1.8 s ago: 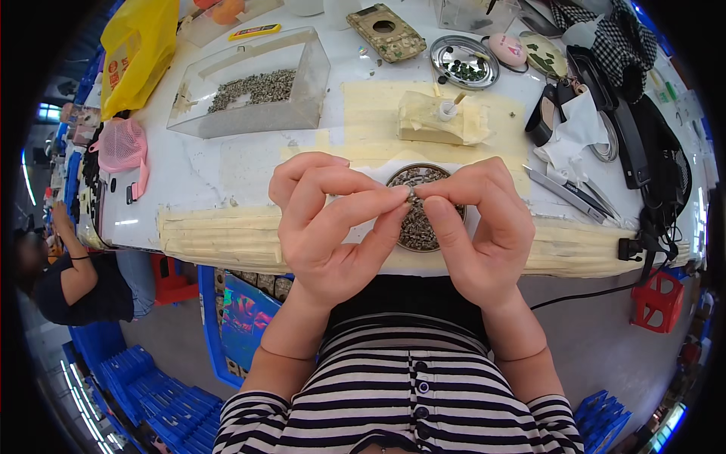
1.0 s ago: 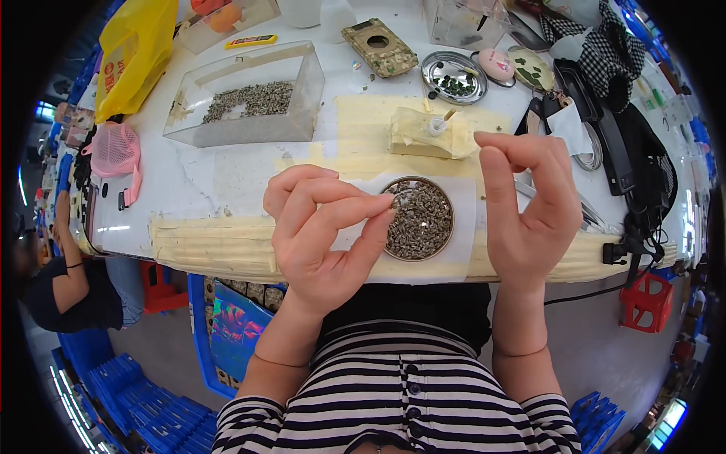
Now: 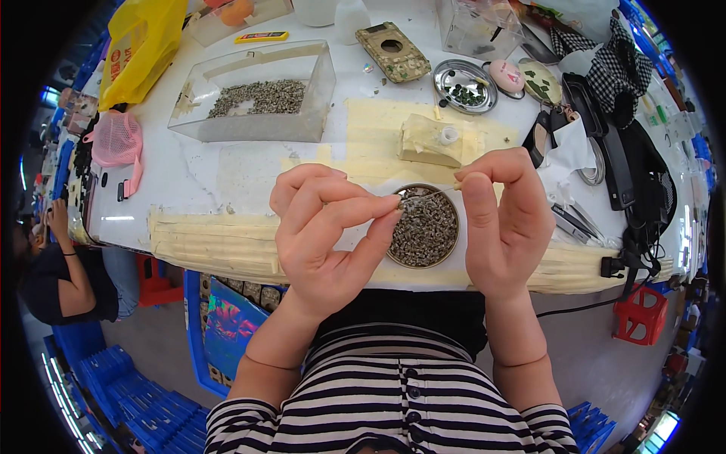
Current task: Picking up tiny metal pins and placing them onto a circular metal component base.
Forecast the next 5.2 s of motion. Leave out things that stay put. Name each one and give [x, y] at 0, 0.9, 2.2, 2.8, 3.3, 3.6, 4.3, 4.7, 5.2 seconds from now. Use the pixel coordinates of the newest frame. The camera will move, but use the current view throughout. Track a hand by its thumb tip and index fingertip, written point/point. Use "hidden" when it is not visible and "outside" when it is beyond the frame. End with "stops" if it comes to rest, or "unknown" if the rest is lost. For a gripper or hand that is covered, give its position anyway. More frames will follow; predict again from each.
thin glue applicator needle with tan handle: [451, 187] [464, 179] [462, 131] stops
tiny round camouflage component: [402, 204] [401, 205] [424, 189] [424, 194] [433, 205] [429, 203] [431, 207] [434, 214] [431, 207]
left hand: [388, 213]/[390, 201] [390, 214]/[391, 202] [409, 200]/[413, 186] [409, 204]/[414, 188] [413, 216]/[422, 199] [414, 211]/[420, 196] [414, 218]/[424, 199] [415, 223]/[429, 205] [412, 218]/[422, 202]
right hand: [455, 175]/[464, 181] [470, 165]/[476, 174] [434, 209]/[437, 188] [432, 216]/[438, 197] [426, 218]/[432, 204] [430, 216]/[440, 202] [426, 219]/[432, 206] [427, 222]/[441, 214] [428, 215]/[437, 199]

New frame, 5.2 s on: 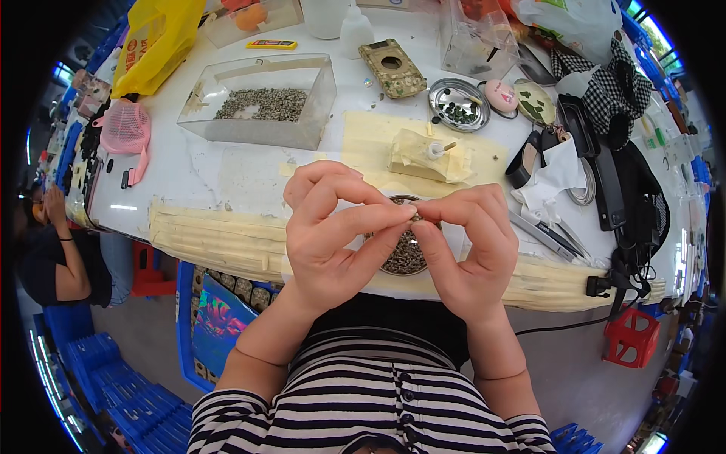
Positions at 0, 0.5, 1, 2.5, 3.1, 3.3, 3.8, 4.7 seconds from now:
right hand: [413, 224]/[420, 209] [415, 233]/[427, 223] [408, 230]/[421, 222] [428, 222]/[428, 217] [409, 228]/[410, 220] [414, 231]/[422, 219] [410, 228]/[416, 215] [412, 236]/[417, 227]

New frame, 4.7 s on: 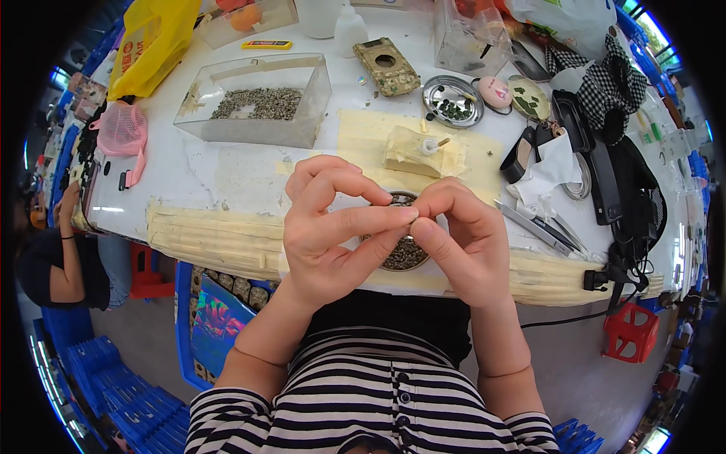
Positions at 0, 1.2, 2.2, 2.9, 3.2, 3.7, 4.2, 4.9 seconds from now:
tiny round camouflage component: [414, 220] [415, 220] [412, 215] [412, 216] [414, 226] [401, 207] [411, 222] [409, 216]
left hand: [398, 229]/[409, 214] [397, 228]/[404, 213] [394, 224]/[401, 210] [395, 225]/[403, 209] [398, 234]/[402, 220] [387, 217]/[389, 203] [395, 229]/[403, 213] [391, 226]/[398, 211]
right hand: [407, 232]/[412, 223] [403, 229]/[406, 221] [410, 222]/[415, 217] [408, 224]/[411, 216] [408, 233]/[410, 225] [408, 230]/[409, 208] [407, 230]/[411, 220] [402, 228]/[408, 211]

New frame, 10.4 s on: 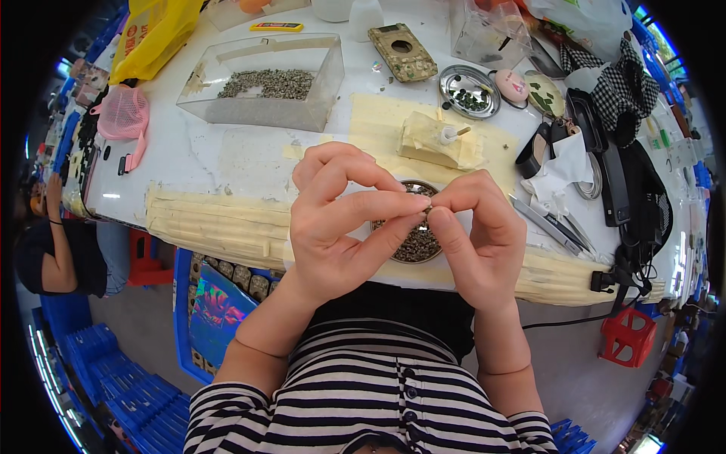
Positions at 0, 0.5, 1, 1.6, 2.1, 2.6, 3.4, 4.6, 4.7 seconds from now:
tiny round camouflage component: [428, 210] [427, 202] [429, 208] [427, 208] [427, 203] [427, 206] [402, 232] [397, 209] [391, 206]
right hand: [423, 214]/[429, 208] [434, 214]/[441, 204] [431, 214]/[436, 206] [423, 213]/[427, 205] [438, 213]/[440, 206] [435, 211]/[435, 207] [402, 228]/[401, 219] [434, 203]/[429, 204] [430, 203]/[431, 204]

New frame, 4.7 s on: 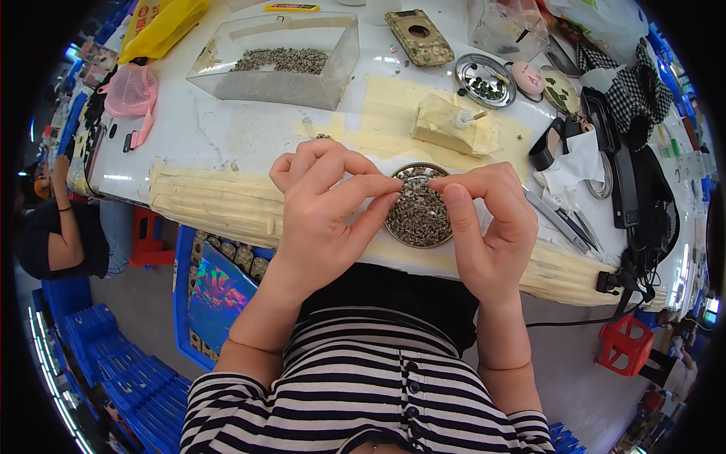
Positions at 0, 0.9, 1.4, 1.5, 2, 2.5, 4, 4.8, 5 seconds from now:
tiny round camouflage component: [402, 188] [344, 173] hidden hidden hidden hidden hidden hidden hidden
tiny round camouflage component: hidden hidden [405, 188] [421, 190] [428, 192] [423, 194] [427, 204] [421, 197] [415, 191]
left hand: [381, 195]/[388, 184] [333, 184]/[330, 176] [384, 197]/[382, 159] [399, 202]/[396, 155] [408, 203]/[414, 184] [407, 208]/[411, 187] [416, 213]/[417, 191] [405, 205]/[408, 190] [396, 199]/[400, 185]
right hand: [442, 186]/[443, 188] [439, 188]/[441, 189] [427, 198]/[426, 185] [429, 198]/[427, 180] [428, 199]/[436, 189] [425, 198]/[433, 190] [428, 205]/[438, 205] [433, 204]/[439, 193] [426, 210]/[426, 189]

